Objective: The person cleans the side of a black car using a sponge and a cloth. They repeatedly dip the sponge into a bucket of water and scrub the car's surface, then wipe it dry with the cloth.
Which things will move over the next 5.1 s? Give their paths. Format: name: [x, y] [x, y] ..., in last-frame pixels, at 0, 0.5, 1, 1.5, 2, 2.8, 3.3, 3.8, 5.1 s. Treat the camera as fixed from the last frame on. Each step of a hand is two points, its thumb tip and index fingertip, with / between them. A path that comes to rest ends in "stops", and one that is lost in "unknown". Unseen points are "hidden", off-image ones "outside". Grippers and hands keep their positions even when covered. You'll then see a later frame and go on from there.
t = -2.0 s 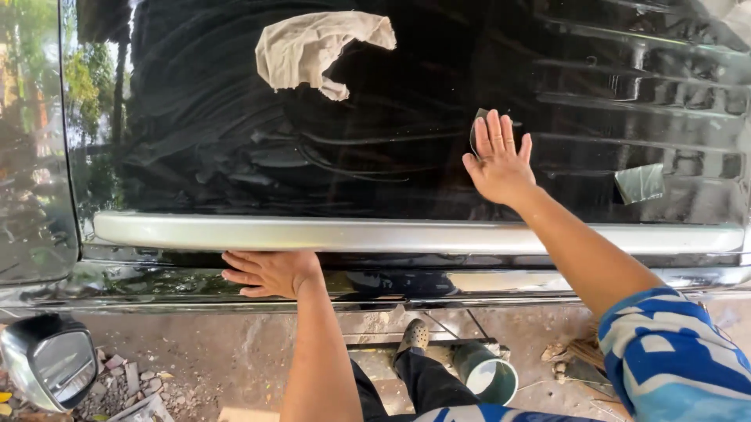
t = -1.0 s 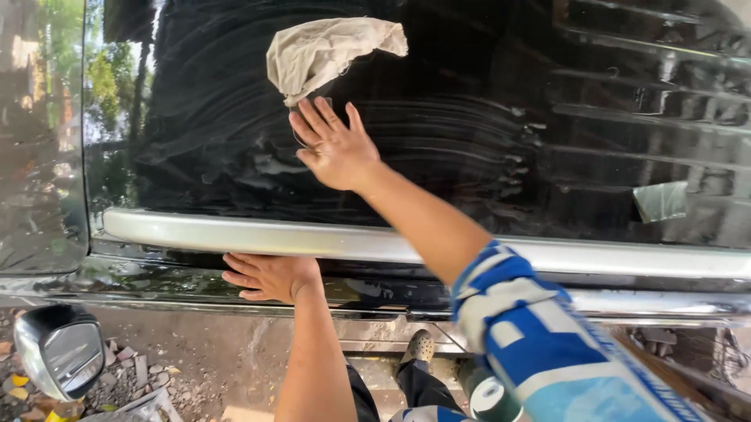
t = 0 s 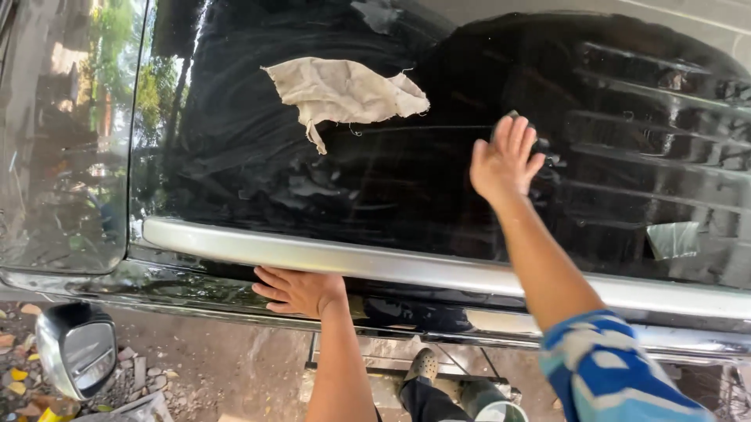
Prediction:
gray sanding sponge pad: [512, 129] [456, 120] [335, 109] [371, 128] [486, 191] [512, 260] [350, 125] [440, 137] [359, 46]
left hand: [315, 255]/[261, 264] [319, 254]/[263, 263] [315, 255]/[261, 266] [313, 252]/[258, 261] [299, 253]/[243, 265] [494, 269]/[486, 247] [359, 146]/[349, 136] [455, 164]/[450, 130] [412, 59]/[390, 27]
right hand: [473, 144]/[494, 113] [437, 155]/[440, 121] [318, 143]/[323, 100] [359, 162]/[371, 135] [482, 211]/[485, 186] [522, 262]/[521, 253] [621, 267]/[620, 267] [614, 257]/[612, 257] [622, 261]/[622, 262]

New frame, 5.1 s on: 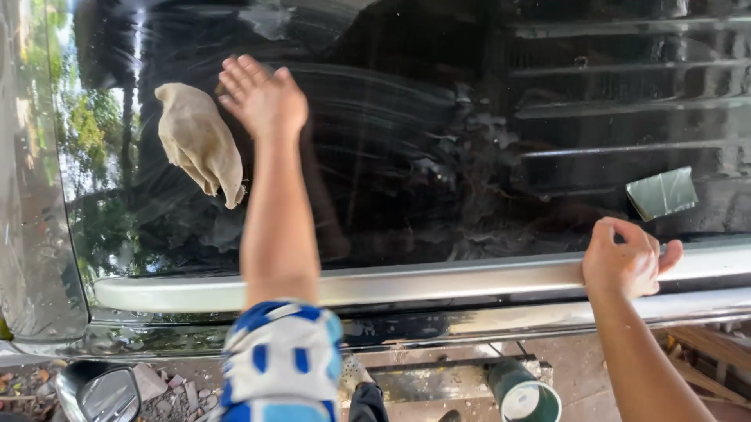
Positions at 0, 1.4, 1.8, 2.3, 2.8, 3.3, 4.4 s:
gray sanding sponge pad: [242, 82] [414, 34] [357, 10] [247, 24] [182, 68] [267, 102] [334, 153]
left hand: [306, 74]/[268, 50] [435, 56]/[421, 33] [388, 23]/outside [310, 20]/outside [226, 58]/[197, 34] [322, 129]/[301, 94] [372, 181]/[361, 142]

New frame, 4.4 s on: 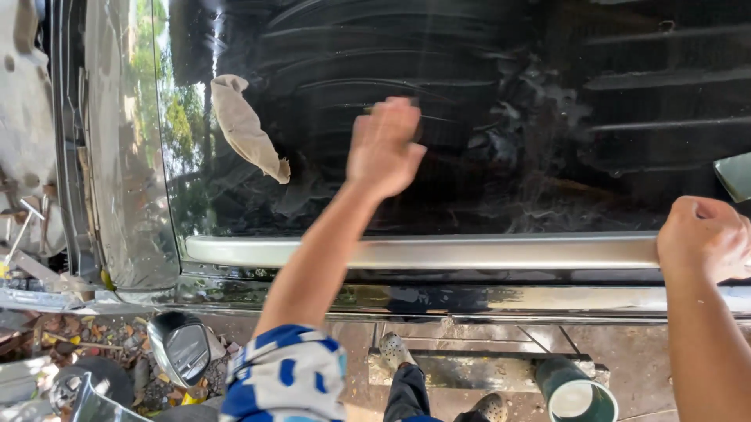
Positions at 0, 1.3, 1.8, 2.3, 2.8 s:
beige cloth: [244, 127] [244, 127] [310, 138] outside [710, 229]
gray sanding sponge pad: [383, 115] [277, 69] [279, 103] [697, 177] [556, 182]
left hand: [418, 145]/[410, 105] [304, 80]/[284, 54] [282, 97]/[286, 95] [672, 177]/[648, 206] [573, 195]/[544, 195]
right hand: [690, 218]/[684, 213] [687, 213]/[682, 214] [673, 212]/[666, 213] [662, 226]/[691, 230] [630, 231]/[655, 217]

